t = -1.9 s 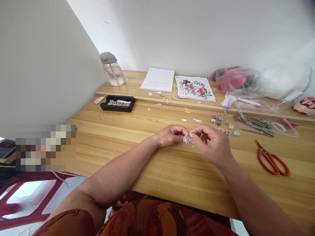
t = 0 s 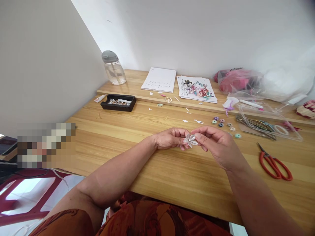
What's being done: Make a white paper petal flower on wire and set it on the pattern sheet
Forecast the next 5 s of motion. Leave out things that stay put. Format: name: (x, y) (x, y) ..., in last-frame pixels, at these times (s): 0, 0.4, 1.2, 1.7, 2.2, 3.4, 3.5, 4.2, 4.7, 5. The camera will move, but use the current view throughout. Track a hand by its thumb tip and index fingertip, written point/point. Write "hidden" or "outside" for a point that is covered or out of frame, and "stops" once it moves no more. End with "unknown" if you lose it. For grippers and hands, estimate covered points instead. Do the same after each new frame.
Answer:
white paper petal flower on wire: (191, 140) (192, 140) (192, 138) (191, 135) (190, 133) (192, 140) (192, 142) (192, 143) (190, 144) (190, 140)
left hand: (189, 142)/(190, 141) (192, 143)/(191, 141) (193, 140)/(189, 139) (192, 138)/(189, 135) (192, 135)/(188, 132) (194, 142)/(190, 141) (194, 144)/(189, 142) (192, 146)/(189, 145) (192, 146)/(189, 144) (192, 142)/(189, 141)
right hand: (194, 134)/(192, 134) (193, 135)/(193, 137) (194, 132)/(195, 135) (192, 134)/(197, 140) (191, 134)/(196, 140) (195, 135)/(193, 133) (193, 137)/(192, 137) (193, 138)/(189, 136) (190, 137)/(192, 141) (192, 134)/(190, 134)

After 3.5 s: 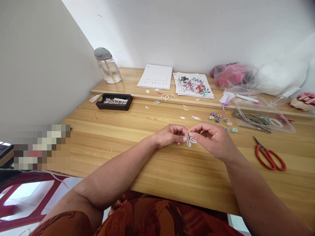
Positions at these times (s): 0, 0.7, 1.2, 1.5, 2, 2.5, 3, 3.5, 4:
white paper petal flower on wire: (190, 139) (189, 140) (188, 141) (187, 137) (186, 132) (185, 132) (184, 127) (185, 128) (188, 133)
left hand: (192, 140)/(187, 139) (190, 142)/(187, 141) (190, 142)/(187, 141) (190, 139)/(187, 138) (188, 133)/(186, 132) (188, 132)/(185, 131) (186, 128)/(182, 126) (186, 128)/(183, 127) (189, 133)/(187, 132)
right hand: (190, 134)/(190, 133) (191, 135)/(186, 133) (188, 134)/(190, 137) (190, 130)/(188, 131) (191, 133)/(189, 129) (190, 133)/(189, 132) (189, 130)/(188, 124) (189, 130)/(188, 124) (191, 129)/(191, 129)

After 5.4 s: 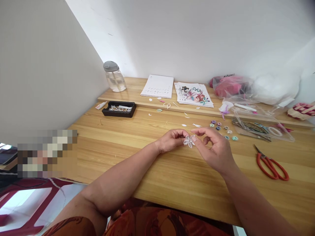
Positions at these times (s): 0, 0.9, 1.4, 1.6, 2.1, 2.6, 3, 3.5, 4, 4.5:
white paper petal flower on wire: (190, 140) (187, 134) stops
left hand: (192, 141)/(189, 141) (188, 135)/(185, 134) (189, 136)/(186, 134) (189, 135)/(187, 135) (191, 135)/(187, 134) (188, 133)/(186, 132) (190, 135)/(186, 134) (187, 132)/(184, 131) stops
right hand: (194, 138)/(193, 133) (189, 140)/(190, 136) (187, 140)/(186, 136) (189, 139)/(188, 136) (190, 138)/(190, 139) (190, 138)/(192, 134) (190, 136)/(190, 137) (199, 136)/(198, 131) (192, 137)/(191, 134) (196, 138)/(193, 135)

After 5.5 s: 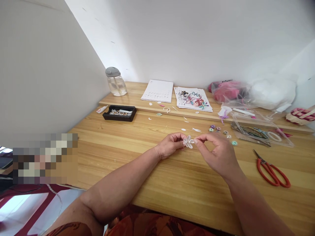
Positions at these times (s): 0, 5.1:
white paper petal flower on wire: (188, 142) (178, 127)
left hand: (190, 143)/(187, 142) (178, 129)/(176, 129)

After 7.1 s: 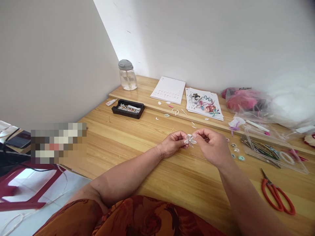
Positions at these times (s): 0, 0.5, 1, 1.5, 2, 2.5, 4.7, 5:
white paper petal flower on wire: (190, 140) (191, 140) (190, 140) (192, 146) (192, 145) (191, 143) (195, 103) (195, 103)
left hand: (190, 141)/(187, 140) (190, 142)/(187, 140) (190, 142)/(187, 140) (192, 149)/(191, 148) (192, 145)/(190, 144) (191, 141)/(189, 139) (189, 138)/(189, 138) (188, 138)/(189, 137)
right hand: (193, 134)/(193, 137) (195, 132)/(194, 134) (195, 134)/(193, 135) (191, 139)/(191, 141) (198, 134)/(195, 136) (197, 136)/(195, 138) (209, 99)/(211, 98) (214, 93)/(214, 94)

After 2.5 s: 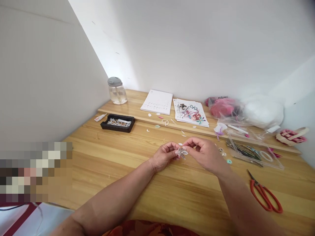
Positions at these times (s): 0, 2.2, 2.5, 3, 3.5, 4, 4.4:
white paper petal flower on wire: (182, 152) (182, 113) stops
right hand: (185, 146)/(184, 148) (194, 108)/(196, 107) (198, 103)/(197, 104) (191, 115)/(190, 116) (195, 111)/(195, 111) (198, 107)/(198, 107) (197, 109)/(196, 109)

